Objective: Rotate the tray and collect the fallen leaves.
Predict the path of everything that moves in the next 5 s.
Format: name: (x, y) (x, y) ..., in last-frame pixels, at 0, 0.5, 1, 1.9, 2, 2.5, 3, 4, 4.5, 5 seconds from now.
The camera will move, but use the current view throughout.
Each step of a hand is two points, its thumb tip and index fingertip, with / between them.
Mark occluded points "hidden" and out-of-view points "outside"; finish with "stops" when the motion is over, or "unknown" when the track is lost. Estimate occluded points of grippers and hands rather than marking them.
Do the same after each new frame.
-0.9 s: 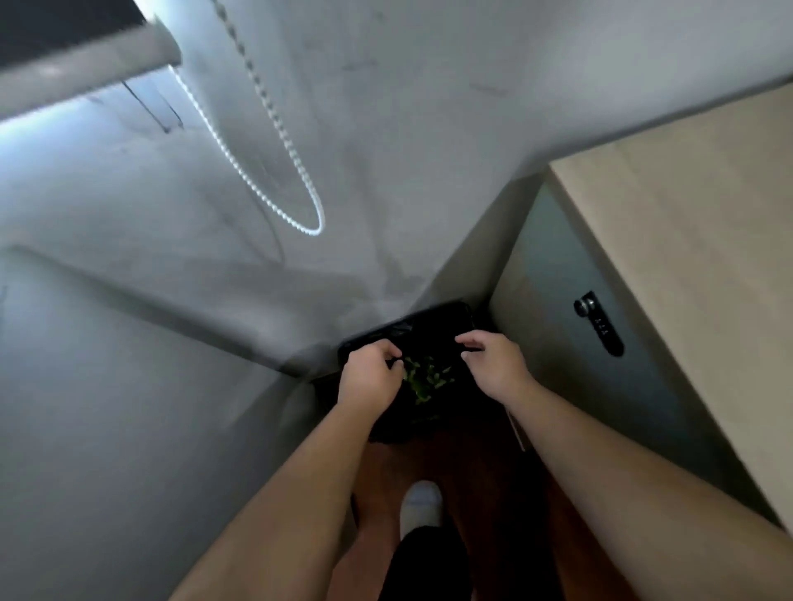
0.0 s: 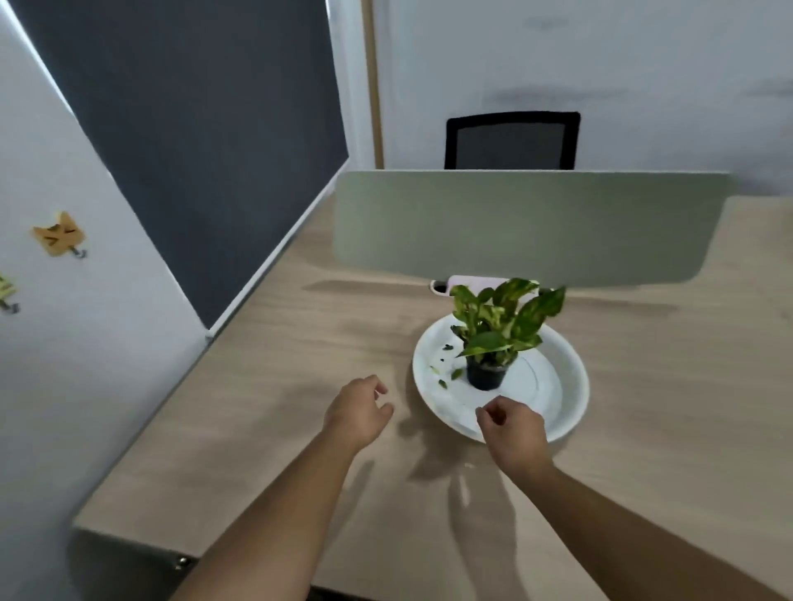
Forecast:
round white tray: (501, 377) (517, 375) (504, 351) (506, 355) (508, 354) (508, 354) (508, 354) (508, 354) (508, 354) hidden
green plant in black pot: (493, 335) (509, 333) (504, 320) (511, 323) (516, 322) (516, 322) (516, 322) (516, 322) (516, 322) hidden
small green fallen leaves: (447, 377) (447, 377) (447, 377) (447, 377) (447, 377) (495, 410) (490, 408) hidden hidden hidden
dark fallen leaf scraps: (446, 348) (446, 348) (446, 348) (446, 348) (446, 348) (480, 369) hidden hidden hidden hidden
left hand: (392, 404)/(385, 393) (446, 376)/(431, 361) (468, 396)/(461, 373) (465, 386)/(449, 358) (453, 389)/(433, 353) (460, 397)/(459, 387) (477, 401)/(476, 399) (444, 373)/(452, 373) (304, 452)/(307, 449) outside
right hand: (484, 411)/(485, 428) (571, 419)/(601, 407) (560, 380)/(580, 375) (582, 377)/(586, 364) (569, 375)/(573, 355) (507, 402)/(492, 399) (505, 399)/(500, 403) (494, 393)/(487, 393) (362, 429)/(354, 432) outside

